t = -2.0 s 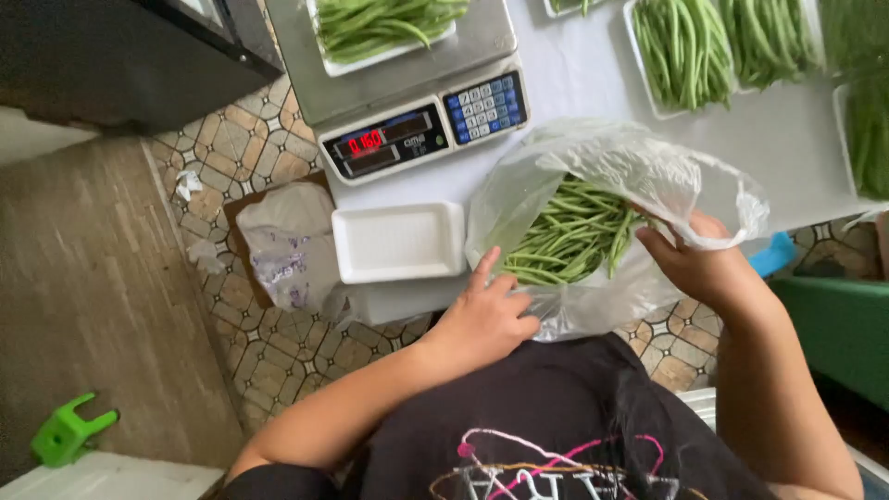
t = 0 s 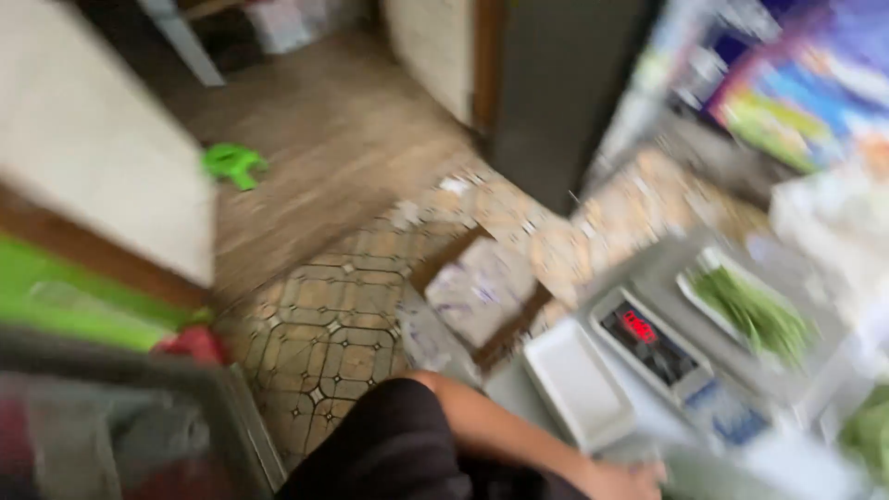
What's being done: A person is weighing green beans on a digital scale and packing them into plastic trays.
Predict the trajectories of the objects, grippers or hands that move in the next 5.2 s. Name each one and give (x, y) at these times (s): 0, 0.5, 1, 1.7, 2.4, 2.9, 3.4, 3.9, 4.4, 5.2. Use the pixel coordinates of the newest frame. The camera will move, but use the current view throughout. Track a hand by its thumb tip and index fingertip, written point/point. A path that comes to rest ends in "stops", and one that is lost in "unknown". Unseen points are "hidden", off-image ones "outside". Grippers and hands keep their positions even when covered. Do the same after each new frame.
clear plastic bag of green beans: (736, 479) outside outside outside outside outside stops
left hand: (355, 408)/(377, 391) outside outside outside outside outside outside outside outside outside

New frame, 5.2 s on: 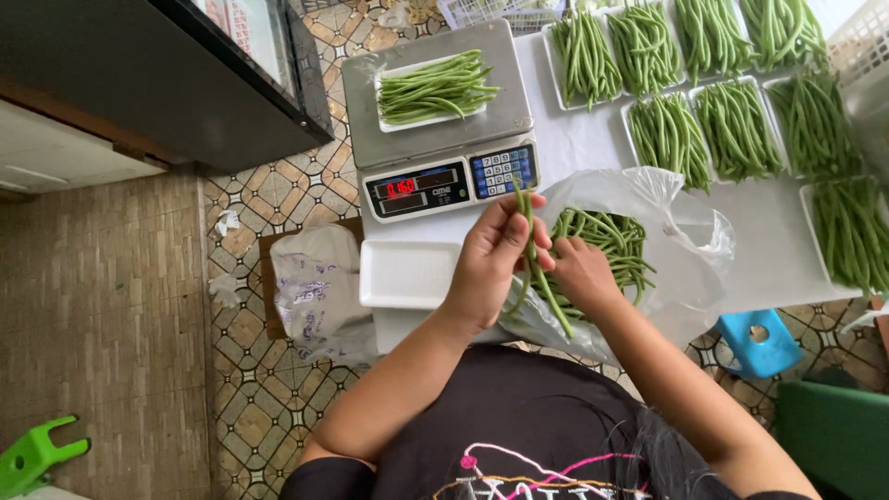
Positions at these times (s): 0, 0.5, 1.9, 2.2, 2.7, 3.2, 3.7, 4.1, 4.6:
small bunch of green beans: (535, 264) (560, 271) (524, 261) (528, 245) (558, 250) (599, 256) (602, 277) (604, 275) (402, 256)
left hand: (524, 216)/(541, 206) (561, 227)/(573, 219) (517, 227)/(530, 227) (531, 234)/(541, 241) unknown
right hand: (552, 267)/(555, 264) (622, 270)/(620, 260) (592, 227)/(597, 225) (560, 216)/(579, 226) (575, 216)/(579, 212) (597, 253)/(600, 237) (622, 225)/(625, 214) (624, 238)/(626, 233) (444, 271)/(441, 210)

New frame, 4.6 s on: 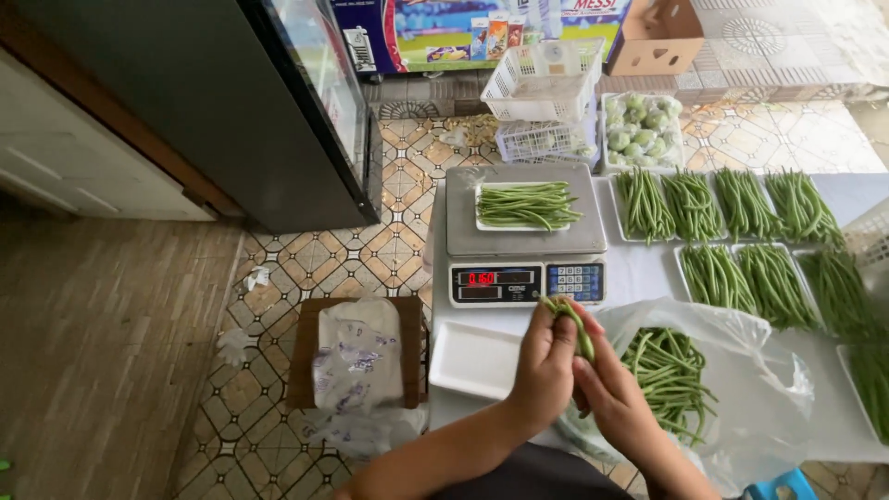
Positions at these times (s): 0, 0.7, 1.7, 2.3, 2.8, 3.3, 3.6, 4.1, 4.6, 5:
small bunch of green beans: (576, 336) (470, 273) (515, 199) stops
left hand: (571, 320)/(588, 323) (460, 280)/(456, 257) (468, 272)/(470, 265) (458, 289)/(460, 282) (446, 298)/(448, 291) (430, 301)/(432, 296) (429, 318)/(432, 311) (625, 454)/(637, 442) (686, 441)/(691, 440) (644, 406)/(654, 409)
right hand: (573, 359)/(571, 305) (496, 285)/(497, 284) (524, 194)/(527, 199) (519, 191)/(511, 190) (522, 175)/(513, 179) (549, 187)/(536, 176) (741, 362)/(728, 330) (652, 461)/(613, 432) (673, 375)/(656, 360) (671, 393)/(674, 380)

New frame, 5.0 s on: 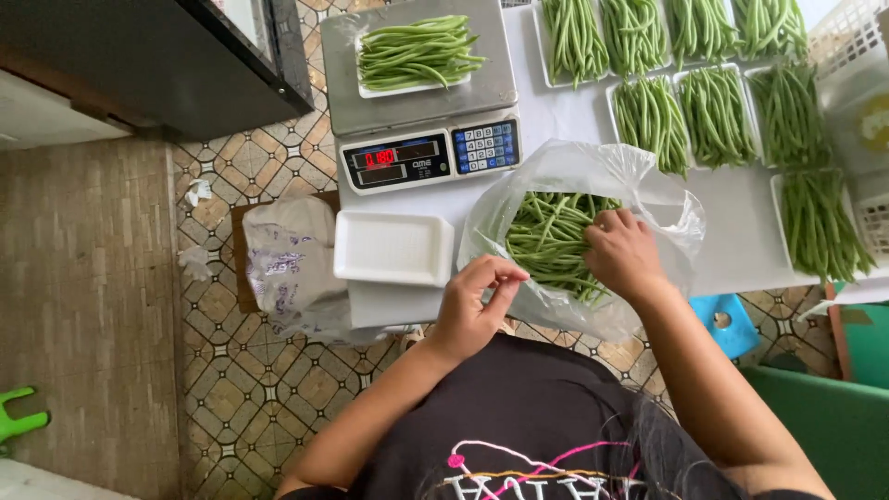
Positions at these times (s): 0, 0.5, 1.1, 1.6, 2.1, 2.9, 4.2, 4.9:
small bunch of green beans: hidden (610, 249) (557, 220) (570, 266) (574, 260) (528, 292) (475, 308) (510, 282)
left hand: (520, 280)/(530, 281) (535, 289)/(545, 279) (540, 216)/(550, 215) (571, 294)/(576, 285) (538, 297)/(565, 298) (530, 241)/(543, 218) (469, 256)/(485, 253) (493, 226)/(514, 211)
right hand: (588, 255)/(592, 241) (609, 261)/(606, 245) (578, 243)/(570, 240) (602, 297)/(569, 308) (582, 254)/(560, 262) (522, 293)/(524, 324) (589, 231)/(589, 224) (556, 332)/(554, 329)

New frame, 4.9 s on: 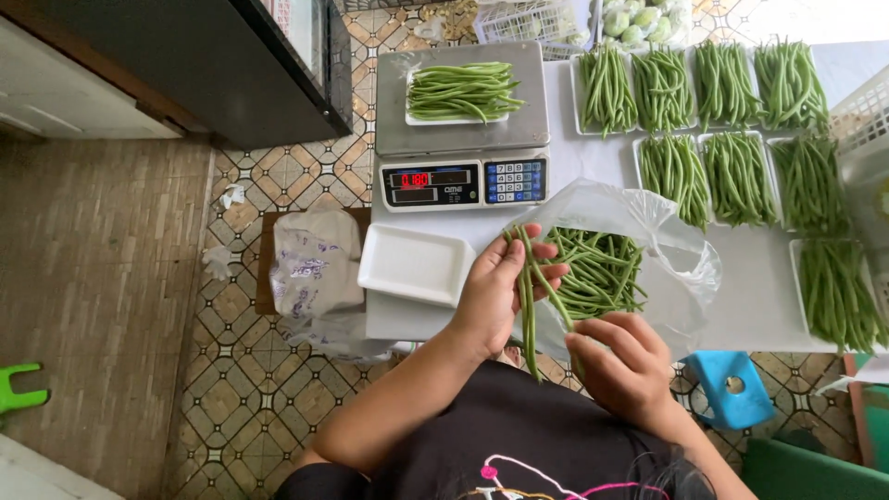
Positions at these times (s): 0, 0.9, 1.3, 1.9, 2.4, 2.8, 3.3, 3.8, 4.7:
small bunch of green beans: (531, 294) (497, 309) (599, 272) (519, 281) (495, 295) (497, 291) (544, 289) (529, 294) (492, 296)
left hand: (519, 243)/(540, 231) (499, 259)/(517, 260) (609, 265)/(624, 263) (520, 245)/(538, 243) (490, 246)/(510, 246) (482, 241)/(501, 241) (525, 242)/(539, 240) (511, 255)/(522, 241) (469, 250)/(484, 240)
right hand: (572, 343)/(570, 341) (596, 265)/(605, 263) (627, 280)/(658, 285) (608, 249)/(605, 248) (587, 262)/(590, 255) (647, 305)/(648, 297) (594, 329)/(592, 314) (556, 336)/(550, 316) (548, 286)/(555, 285)

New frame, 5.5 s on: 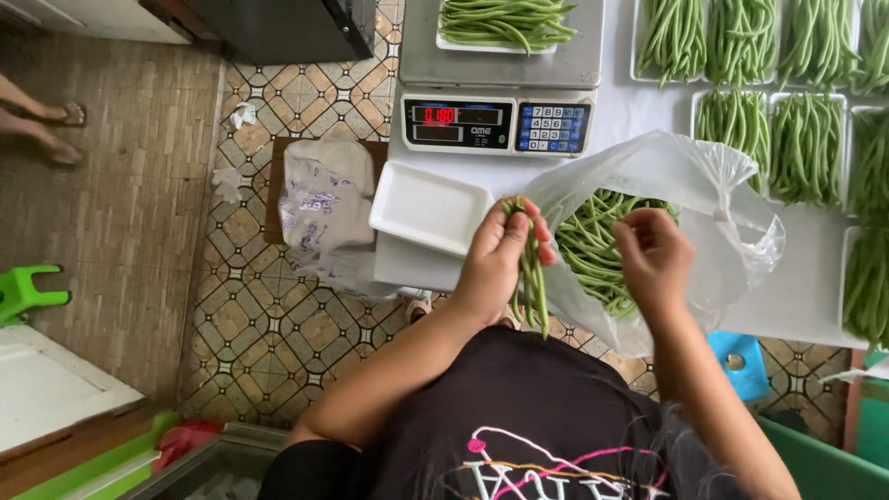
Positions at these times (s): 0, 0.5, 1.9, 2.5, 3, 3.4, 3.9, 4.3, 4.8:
small bunch of green beans: (529, 267) (574, 258) (489, 203) (364, 187) (381, 154) (510, 25) (504, 13) stops
left hand: (517, 214)/(532, 213) (573, 208)/(588, 211) (463, 182)/(481, 183) (326, 169)/(341, 162) (338, 140)/(353, 126) (414, 71)/(402, 33) (493, 39)/outside (518, 31)/outside (510, 38)/outside
right hand: (617, 226)/(623, 223) (575, 227)/(584, 218) (487, 239)/(487, 177) (387, 218)/(397, 178) (421, 184)/(431, 179) (519, 51)/(523, 40) (517, 18)/(519, 10) (516, 19)/(516, 1) (514, 16)/outside

